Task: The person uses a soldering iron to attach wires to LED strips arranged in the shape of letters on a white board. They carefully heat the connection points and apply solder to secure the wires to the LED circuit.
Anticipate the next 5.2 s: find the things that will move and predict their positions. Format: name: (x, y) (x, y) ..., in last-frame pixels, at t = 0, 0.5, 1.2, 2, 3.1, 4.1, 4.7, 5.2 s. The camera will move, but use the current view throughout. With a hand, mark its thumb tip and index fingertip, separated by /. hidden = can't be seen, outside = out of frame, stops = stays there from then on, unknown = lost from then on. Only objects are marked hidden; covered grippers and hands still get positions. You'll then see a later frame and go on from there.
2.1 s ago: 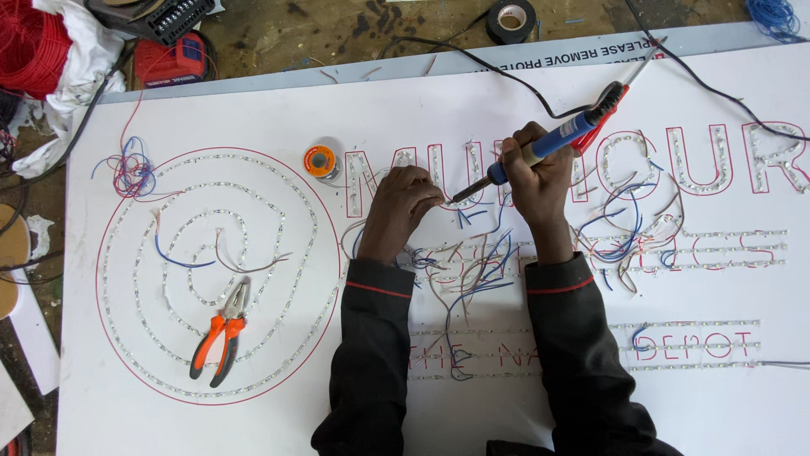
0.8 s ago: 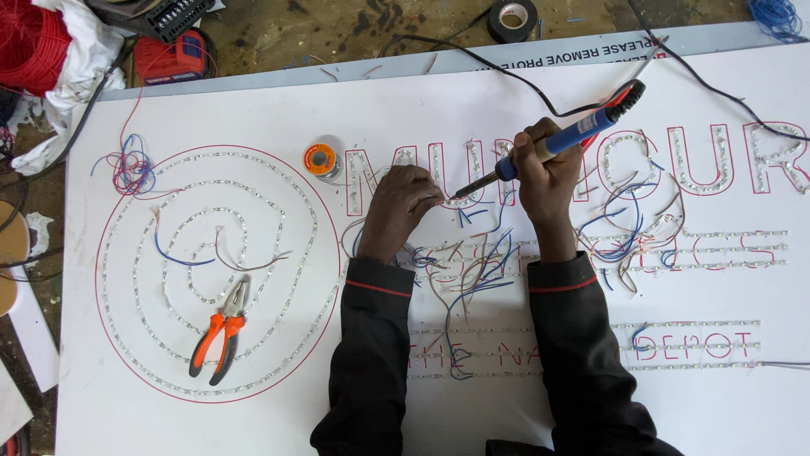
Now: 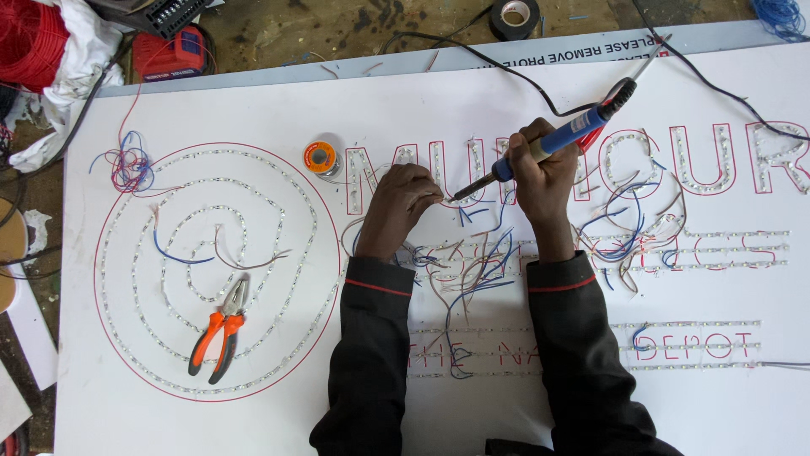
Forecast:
blue soldering iron: (529, 153) (529, 153) (538, 151) (541, 151) (685, 167) (682, 176) (680, 185) (687, 182)
left hand: (441, 193)/(441, 193) (444, 193)/(442, 193) (442, 192)/(440, 193) (439, 184)/(439, 187) (461, 193)/(463, 193) (398, 244)/(405, 234) (409, 232)/(415, 232) (342, 168)/(303, 139)
right hand: (514, 133)/(509, 156) (512, 132)/(508, 156) (525, 128)/(520, 149) (531, 123)/(522, 146) (705, 134)/(685, 158) (715, 151)/(693, 168) (713, 160)/(693, 177) (724, 158)/(699, 173)

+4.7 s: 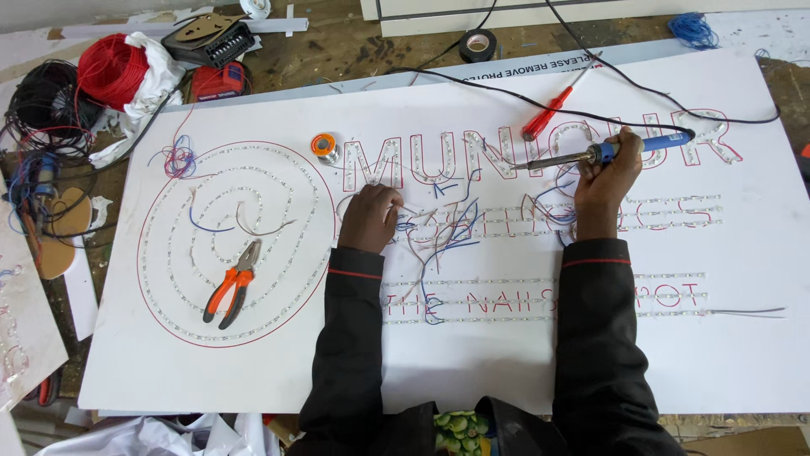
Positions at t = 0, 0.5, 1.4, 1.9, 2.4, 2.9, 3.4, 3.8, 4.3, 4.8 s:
blue soldering iron: (605, 151) (610, 148) (635, 144) (644, 146) (623, 139) (607, 142) (614, 129) (609, 130) (611, 130) (592, 131)
orange solder spool: (325, 147) (325, 147) (435, 111) stops
left hand: (395, 206)/(400, 205) (342, 155)/(313, 130) (441, 123)/(436, 105) (517, 186)/(519, 181) (485, 211)/(489, 206) (488, 165)/(492, 163) (486, 162)/(491, 157) (496, 154)/(497, 156) (498, 166)/(493, 171) (489, 167)/(492, 167)
right hand: (625, 127)/(613, 143) (633, 125)/(618, 140) (656, 117)/(640, 131) (669, 118)/(652, 133) (654, 115)/(632, 129) (620, 115)/(605, 137) (631, 105)/(619, 124) (624, 105)/(613, 124) (627, 105)/(615, 123) (596, 108)/(591, 123)

